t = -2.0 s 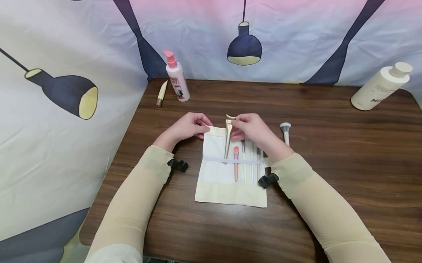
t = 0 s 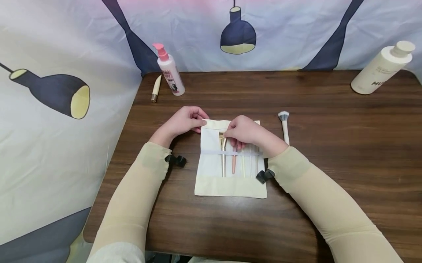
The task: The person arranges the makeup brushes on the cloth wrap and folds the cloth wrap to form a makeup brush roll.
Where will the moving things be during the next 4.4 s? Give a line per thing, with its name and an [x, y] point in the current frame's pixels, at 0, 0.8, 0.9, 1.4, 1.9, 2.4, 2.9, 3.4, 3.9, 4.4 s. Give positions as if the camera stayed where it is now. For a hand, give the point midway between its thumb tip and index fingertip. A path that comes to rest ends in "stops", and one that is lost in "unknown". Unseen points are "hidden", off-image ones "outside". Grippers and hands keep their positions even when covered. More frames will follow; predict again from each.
large white makeup brush: [286, 134] [286, 134] [286, 134] [286, 134] [286, 141] [291, 140] [284, 130] [279, 128] [267, 118] [240, 120]
right hand: [221, 140] [248, 124] [257, 122] [276, 122] [278, 130] [275, 128] [271, 118] [270, 113] [262, 102] [234, 105]

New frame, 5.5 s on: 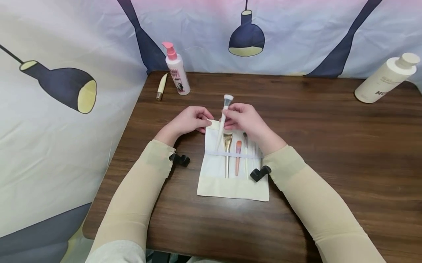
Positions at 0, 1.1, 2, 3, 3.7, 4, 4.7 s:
gold makeup brush: [228, 155] [228, 155] [228, 155] [230, 157] [243, 163] [250, 159] [262, 156]
large white makeup brush: [222, 123] [216, 149] [214, 151] [216, 155] [229, 166] [238, 166] [257, 170]
cream cloth brush wrap: [234, 161] [234, 161] [234, 161] [236, 162] [252, 165] [258, 160] [264, 154]
left hand: [207, 122] [207, 122] [206, 120] [206, 122] [207, 137] [208, 142] [214, 173]
right hand: [218, 113] [213, 138] [258, 135] [270, 156] [276, 143] [271, 131] [262, 115]

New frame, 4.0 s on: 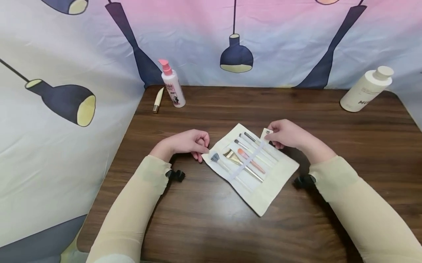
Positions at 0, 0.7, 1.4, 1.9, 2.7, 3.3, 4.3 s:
gold makeup brush: [243, 166] [254, 163] [256, 163] [256, 163] hidden hidden hidden
large white makeup brush: [231, 173] [250, 177] [252, 177] [253, 176] hidden hidden hidden
cream cloth brush wrap: [251, 167] [256, 161] [255, 160] [255, 159] [254, 150] stops
left hand: [202, 151] [208, 180] [214, 184] [215, 179] [214, 153] [234, 160] [239, 166]
right hand: [262, 139] [253, 124] [276, 181] [280, 180] [279, 156] [276, 152] [281, 154]

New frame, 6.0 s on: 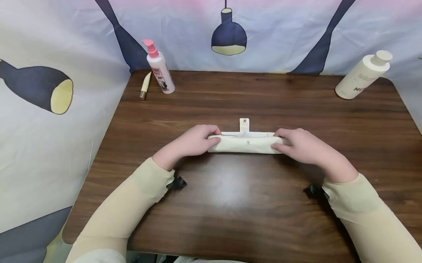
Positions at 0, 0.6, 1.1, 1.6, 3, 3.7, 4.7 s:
left hand: [215, 140] [226, 145] [231, 157] [232, 162] unknown
right hand: [268, 145] [270, 143] [269, 143] [262, 149] [246, 139] stops

